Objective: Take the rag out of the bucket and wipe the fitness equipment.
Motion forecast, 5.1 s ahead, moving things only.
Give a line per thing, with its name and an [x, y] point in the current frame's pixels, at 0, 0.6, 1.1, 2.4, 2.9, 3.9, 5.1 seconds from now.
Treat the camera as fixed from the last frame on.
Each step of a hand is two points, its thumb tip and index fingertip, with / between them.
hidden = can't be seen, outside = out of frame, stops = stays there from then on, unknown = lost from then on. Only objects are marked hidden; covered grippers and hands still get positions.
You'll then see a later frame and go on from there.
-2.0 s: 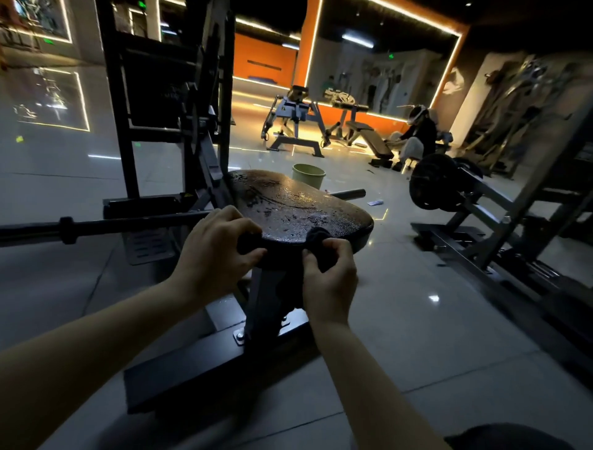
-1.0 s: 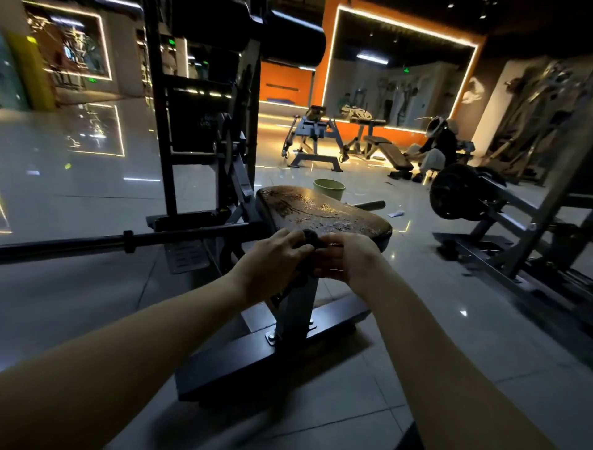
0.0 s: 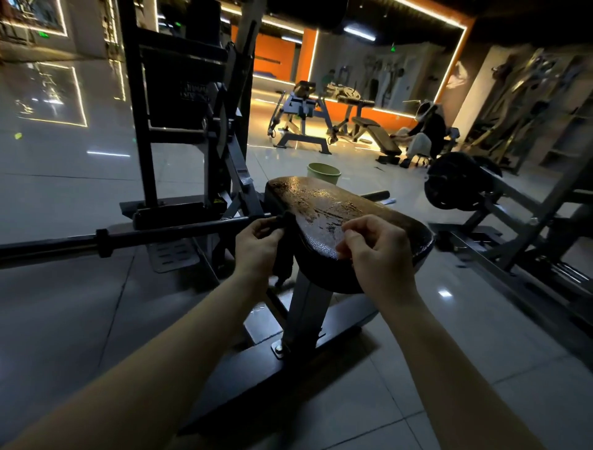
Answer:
dark grey rag with green trim: [283, 243] [276, 228] [280, 233] [268, 214] [267, 194] [275, 201] [279, 227]
left hand: [284, 230]/[283, 223] [279, 212]/[276, 208] [278, 203]/[282, 212] [272, 181]/[281, 190] [283, 176]/[283, 181] [282, 182]/[291, 183] [310, 200]/[320, 190]
right hand: [352, 230]/[343, 229] [331, 217]/[324, 217] [308, 225]/[313, 229] [311, 223]/[314, 231] [306, 218]/[312, 231] [307, 214]/[315, 232] [371, 228]/[367, 235]

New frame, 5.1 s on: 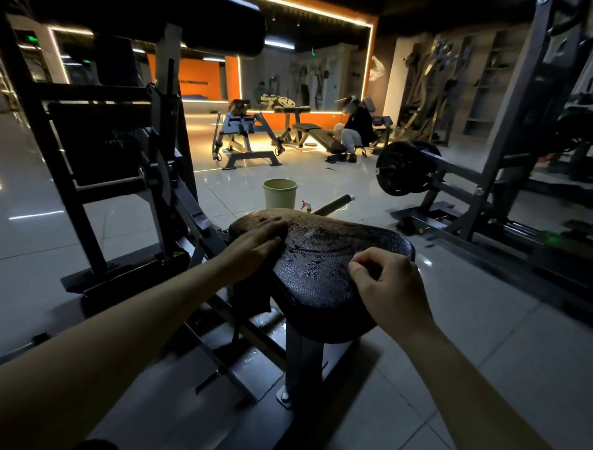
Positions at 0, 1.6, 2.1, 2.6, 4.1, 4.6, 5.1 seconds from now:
dark grey rag with green trim: [255, 278] [297, 303] [298, 303] [334, 275] [356, 237] [343, 231] [310, 221]
left hand: [281, 241]/[288, 225] [308, 276]/[329, 254] [294, 273]/[306, 260] [319, 246]/[331, 231] [274, 239]/[248, 235] stops
right hand: [354, 263]/[352, 271] [356, 260]/[351, 264] [317, 276]/[325, 261] [355, 239]/[352, 228] [326, 251]/[346, 238] [320, 254]/[328, 236] [295, 243]/[299, 226]

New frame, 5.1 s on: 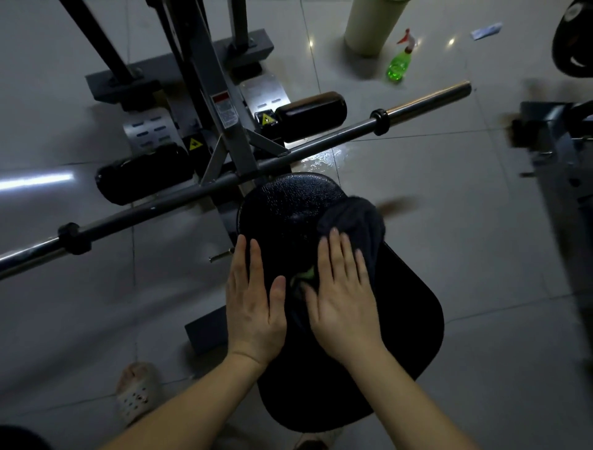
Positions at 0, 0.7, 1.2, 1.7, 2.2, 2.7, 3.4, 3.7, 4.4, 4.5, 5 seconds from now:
dark grey rag with green trim: [343, 246] [320, 221] [321, 220] [315, 209] [316, 227] [319, 256] [281, 252] [288, 264] [289, 218] [293, 214] [341, 247]
left hand: [277, 276]/[253, 240] [282, 274]/[253, 240] [280, 276]/[253, 240] [283, 276]/[253, 239] [285, 275]/[253, 239] [346, 223]/[338, 185] [297, 189]/[271, 166] [299, 238]/[270, 196] [313, 230]/[290, 187] [314, 214]/[300, 174] [368, 288]/[370, 246]
right hand: [306, 283]/[327, 241] [285, 244]/[303, 202] [293, 242]/[310, 202] [291, 237]/[313, 194] [290, 276]/[296, 231] [375, 255]/[380, 238] [366, 253]/[380, 236] [366, 253]/[380, 236] [366, 252]/[379, 236] [366, 252]/[379, 236] [393, 265]/[391, 249]

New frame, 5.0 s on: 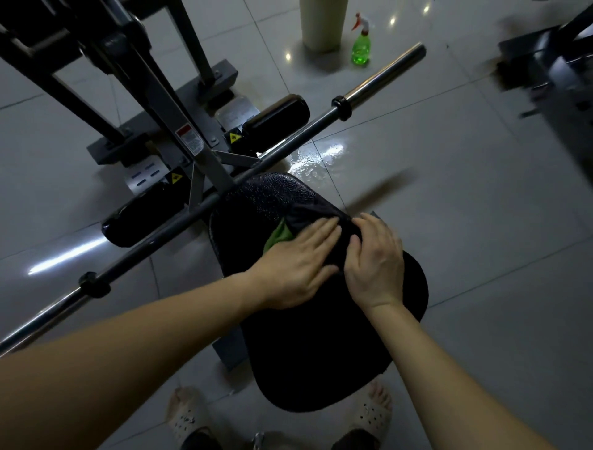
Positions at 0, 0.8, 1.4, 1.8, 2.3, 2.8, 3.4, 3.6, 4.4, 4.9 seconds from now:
dark grey rag with green trim: [304, 232] [333, 248] [350, 248] [365, 274] [387, 283] [386, 319] [366, 260] [364, 259] [388, 295] [337, 347]
left hand: [335, 264]/[335, 225] [360, 268]/[347, 226] [386, 256]/[361, 212] [312, 255]/[308, 226] [293, 279]/[283, 241] [289, 280]/[282, 241] stops
right hand: [357, 237]/[357, 223] [408, 272]/[399, 249] [416, 276]/[411, 255] [345, 278]/[354, 243] [364, 294]/[370, 267] [354, 326]/[356, 296] [386, 257]/[391, 219] [357, 268]/[365, 253] [388, 322]/[391, 303] [323, 366]/[339, 353]

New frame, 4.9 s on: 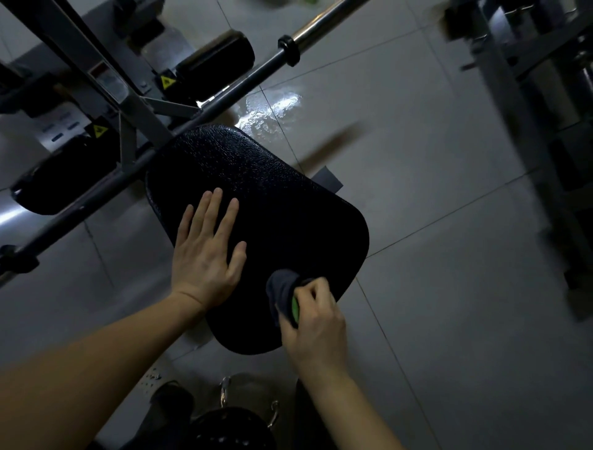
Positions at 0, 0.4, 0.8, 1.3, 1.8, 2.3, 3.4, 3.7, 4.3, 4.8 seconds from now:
dark grey rag with green trim: [289, 295] [317, 231] [329, 230] [310, 275] [252, 327] [237, 312] outside outside [15, 296] [16, 290]
left hand: [240, 240]/[229, 198] [241, 240]/[230, 197] [240, 240]/[229, 197] [241, 240]/[230, 197] [242, 242]/[234, 203] [204, 316]/[206, 278] outside outside [29, 280]/outside [36, 283]/[14, 272]
right hand: [278, 313]/[291, 300] [307, 235]/[311, 222] [325, 230]/[335, 214] [307, 280]/[320, 274] [247, 332]/[260, 328] [236, 319]/[248, 311] outside outside [14, 240]/[1, 236] [30, 254]/[34, 252]

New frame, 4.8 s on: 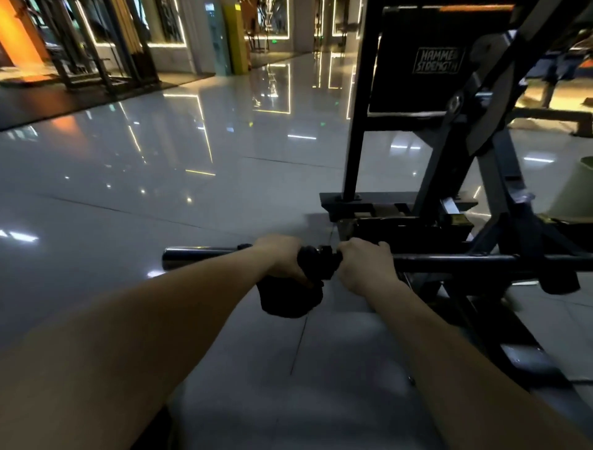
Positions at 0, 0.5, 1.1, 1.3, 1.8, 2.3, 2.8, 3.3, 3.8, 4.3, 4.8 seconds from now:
dark grey rag with green trim: [289, 283] [285, 278] [297, 285] [283, 273] [293, 276] [263, 271] [199, 271] [218, 274] [245, 277] [227, 279] [211, 278]
left hand: [315, 288]/[299, 269] [307, 277]/[300, 267] [315, 276]/[313, 268] [303, 278]/[298, 261] [324, 259]/[303, 260] [284, 278]/[274, 265] [220, 257]/[201, 268] [240, 266]/[230, 250] [264, 269]/[259, 249] [243, 255]/[235, 257] [174, 250]/[183, 247]
right hand: [344, 259]/[342, 262] [334, 263]/[336, 267] [348, 265]/[333, 261] [336, 263]/[335, 263] [335, 257]/[337, 265] [333, 254]/[337, 256] [300, 255]/[303, 253] [301, 254]/[302, 251] [303, 256]/[305, 250] [258, 253]/[259, 237] [185, 253]/[208, 256]

